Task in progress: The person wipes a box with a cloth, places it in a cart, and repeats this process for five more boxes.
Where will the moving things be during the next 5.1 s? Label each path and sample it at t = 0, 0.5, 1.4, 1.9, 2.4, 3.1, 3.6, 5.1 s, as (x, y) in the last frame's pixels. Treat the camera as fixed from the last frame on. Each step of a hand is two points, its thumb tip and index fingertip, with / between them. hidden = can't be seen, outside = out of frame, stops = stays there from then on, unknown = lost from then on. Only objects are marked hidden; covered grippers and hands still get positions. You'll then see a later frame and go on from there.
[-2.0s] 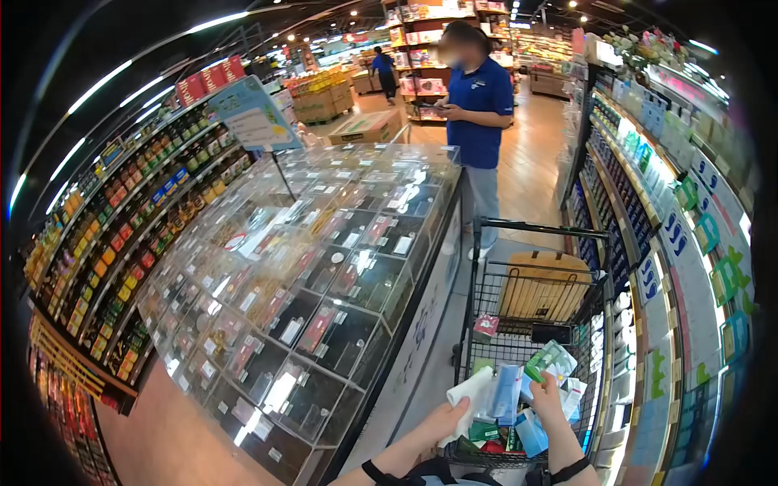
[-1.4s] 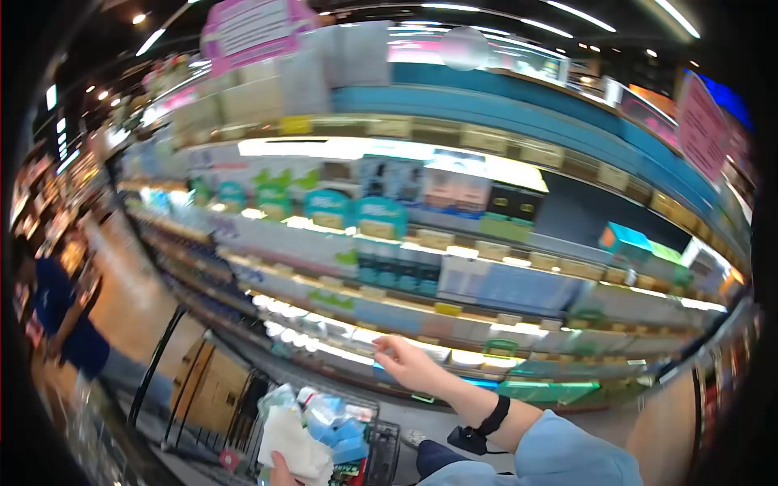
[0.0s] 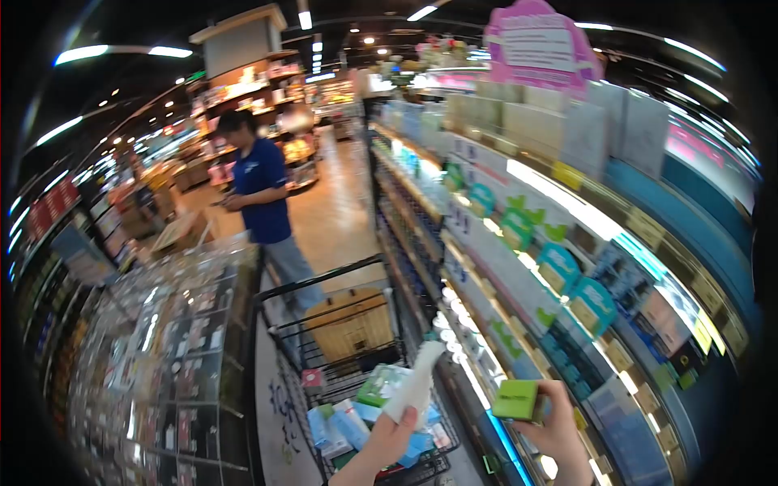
white cloth: (415, 386) (322, 406) (310, 404) (331, 443) (351, 409) (350, 444) (331, 415) (332, 407)
black and lime-green box: (520, 401) (351, 425) (355, 398) (356, 386) (383, 398) (359, 418) (360, 411) (372, 418)
left hand: (416, 411)/(414, 390) (328, 435)/(317, 405) (324, 429)/(314, 401) (318, 452)/(330, 452) (349, 429)/(356, 421) (323, 425)/(348, 425) (333, 431)/(345, 426) (318, 409)/(339, 401)
right hand: (513, 425)/(537, 387) (349, 447)/(343, 412) (340, 390)/(329, 390) (365, 363)/(345, 375) (384, 384)/(389, 375) (354, 437)/(357, 401) (351, 399)/(358, 390) (370, 417)/(377, 399)

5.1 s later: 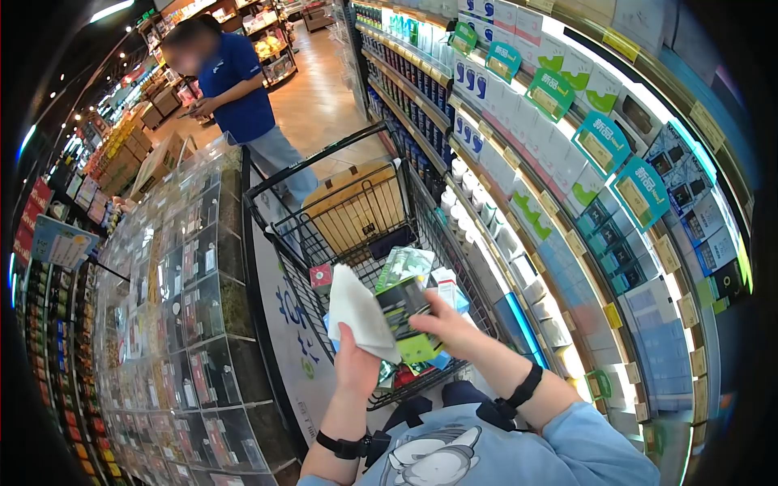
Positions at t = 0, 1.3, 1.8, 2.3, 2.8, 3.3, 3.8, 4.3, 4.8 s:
white cloth: (359, 316) (369, 343) (488, 310) (544, 296) (527, 268) (467, 309) (354, 303) (362, 299) (390, 294)
black and lime-green box: (408, 321) (388, 238) stops
black and lime-green box: hidden hidden (748, 305) (735, 296) (705, 323) (491, 313) (391, 322) (397, 332) (421, 325)
left hand: (343, 322)/(365, 306) (340, 344)/(364, 332) (468, 293)/(486, 288) (531, 280)/(538, 276) (514, 285)/(522, 266) (466, 352)/(461, 307) (367, 341)/(344, 306) (374, 341)/(350, 307) (411, 333)/(390, 298)
right hand: (410, 322)/(411, 296) (446, 307)/(453, 294) (711, 321)/(727, 312) (735, 299)/(742, 289) (675, 345)/(706, 316) (476, 329)/(476, 289) (387, 337)/(395, 284) (389, 313)/(390, 290) (414, 290)/(408, 273)

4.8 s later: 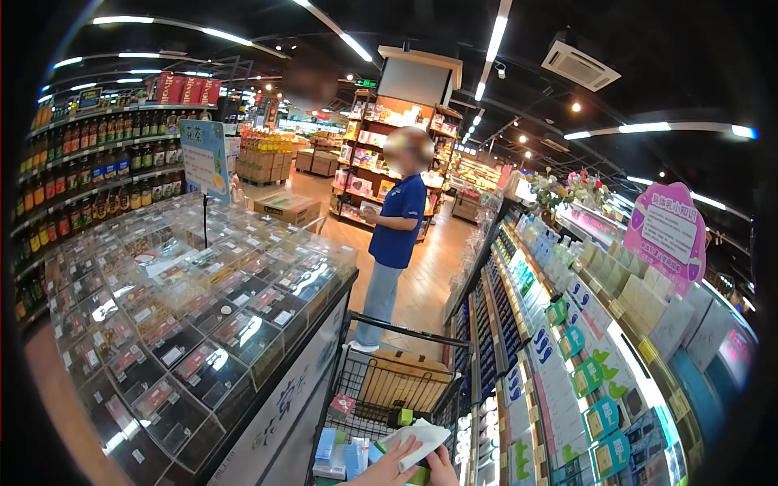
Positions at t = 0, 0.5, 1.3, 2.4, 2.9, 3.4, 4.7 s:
white cloth: (419, 441) (426, 453) (420, 443) (390, 459) (368, 465) (403, 455) (403, 440)
black and lime-green box: (417, 471) (415, 472) (413, 474) (425, 446) (400, 452) (422, 458) (422, 452)
left hand: (413, 469)/(417, 443) (414, 480)/(427, 461) (413, 462)/(414, 439) (385, 467)/(387, 475) (357, 442)/(385, 449) (398, 471)/(399, 470) (400, 456)/(405, 449)

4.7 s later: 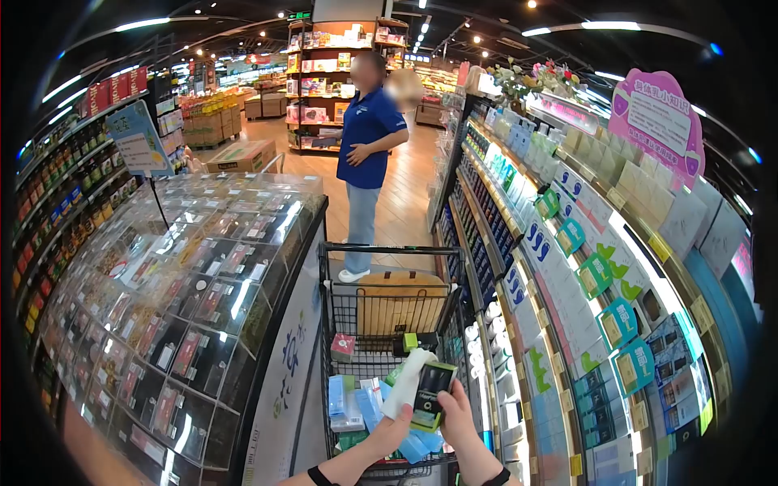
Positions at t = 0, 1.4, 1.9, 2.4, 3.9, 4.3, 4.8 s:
white cloth: (407, 383) (395, 408) (354, 360) (380, 390) (617, 424) (638, 407) (608, 403)
black and lime-green box: (432, 395) (433, 383) (412, 398) (413, 426) (441, 369) stops
black and lime-green box: hidden (682, 435) (682, 435) (682, 435) (685, 436) (688, 455) (598, 439)
left hand: (408, 404)/(413, 392) (380, 398)/(402, 400) (341, 371)/(361, 370) (369, 410)/(371, 383) (613, 420)/(610, 415) (635, 405)/(629, 399) (586, 423)/(614, 393)
right hand: (437, 396)/(441, 377) (428, 390)/(456, 361) (395, 398)/(425, 376) (394, 402)/(413, 390) (679, 440)/(700, 437) unknown

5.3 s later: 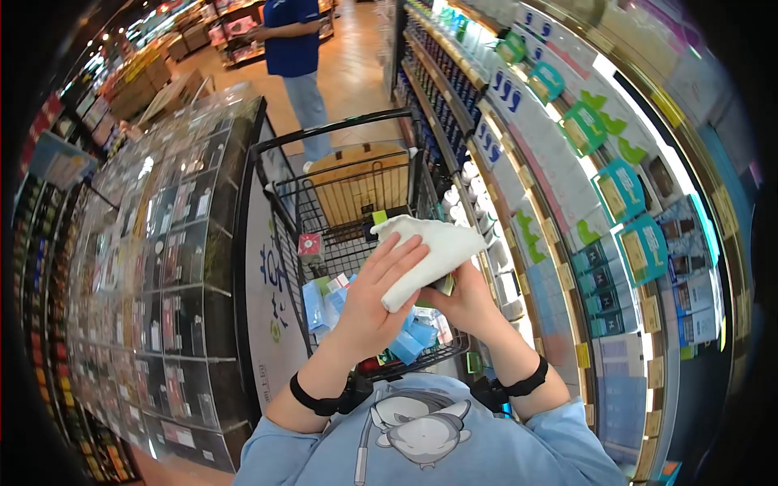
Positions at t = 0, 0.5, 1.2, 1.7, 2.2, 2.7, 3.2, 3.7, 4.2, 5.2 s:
white cloth: (430, 253) (406, 230) (426, 221) (427, 265) (403, 253) (397, 214) (460, 253) (417, 265) (401, 227) (412, 273)
black and lime-green box: (440, 284) (420, 278) (434, 269) (478, 229) (464, 237) (430, 261) (454, 214) (451, 240) (440, 256) (444, 248)
left hand: (411, 284)/(424, 248) (406, 266)/(403, 228) (423, 250)/(430, 228) (419, 273)/(434, 265) (375, 246)/(407, 237) (395, 237)/(414, 228) (454, 290)/(461, 248) (394, 253)/(429, 249) (393, 254)/(394, 238) (387, 260)/(418, 259)
right hand: (419, 294)/(433, 244) (418, 241)/(419, 230) (451, 246)/(423, 245) (498, 221)/(487, 207) (450, 263)/(478, 220) (447, 248)/(445, 231) (476, 231)/(455, 225) (448, 260)/(475, 219) (434, 263)/(449, 231) (434, 281)/(453, 242)

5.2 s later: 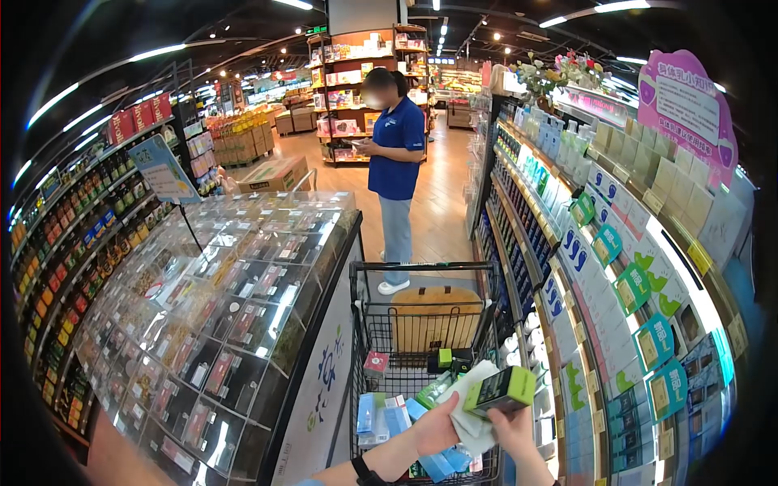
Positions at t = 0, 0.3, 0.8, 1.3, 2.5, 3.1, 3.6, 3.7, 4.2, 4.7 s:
white cloth: (472, 407) (452, 395) (476, 384) (457, 407) (507, 404) (602, 441) (594, 413) (593, 412) (510, 403) (455, 372)
black and lime-green box: (501, 391) (494, 395) (484, 406) (511, 385) hidden hidden hidden hidden hidden hidden
black and lime-green box: hidden hidden hidden hidden hidden hidden hidden (655, 468) (540, 396) (467, 394)
left hand: (455, 394)/(479, 397) (440, 390)/(459, 391) (473, 407)/(465, 376) (448, 399)/(463, 404) (494, 391)/(508, 389) (601, 424)/(603, 424) (586, 424)/(585, 409) (581, 430)/(584, 410) (493, 428)/(509, 401) (455, 395)/(450, 367)
right hand: (488, 415)/(509, 387) (485, 413)/(510, 385) (485, 406)/(492, 391) (505, 401)/(524, 374) (621, 430)/(633, 415) unknown

